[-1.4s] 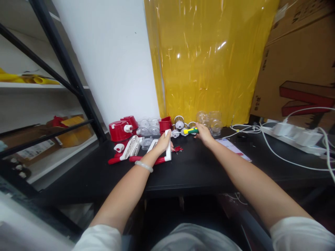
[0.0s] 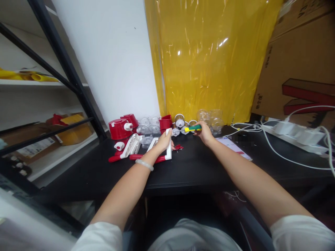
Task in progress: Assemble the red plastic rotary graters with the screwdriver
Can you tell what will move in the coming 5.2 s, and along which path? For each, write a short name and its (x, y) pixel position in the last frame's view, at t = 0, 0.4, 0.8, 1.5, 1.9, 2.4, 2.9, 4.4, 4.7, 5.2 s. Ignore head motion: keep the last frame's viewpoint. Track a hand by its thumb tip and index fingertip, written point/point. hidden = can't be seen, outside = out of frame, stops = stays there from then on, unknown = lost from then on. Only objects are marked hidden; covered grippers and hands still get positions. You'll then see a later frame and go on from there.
right hand: (197, 121)/(197, 125) (197, 123)/(198, 125) (194, 122)/(197, 127) (195, 125)/(197, 125) (195, 122)/(196, 127) (204, 117)/(198, 125) (197, 124)/(199, 125) stops

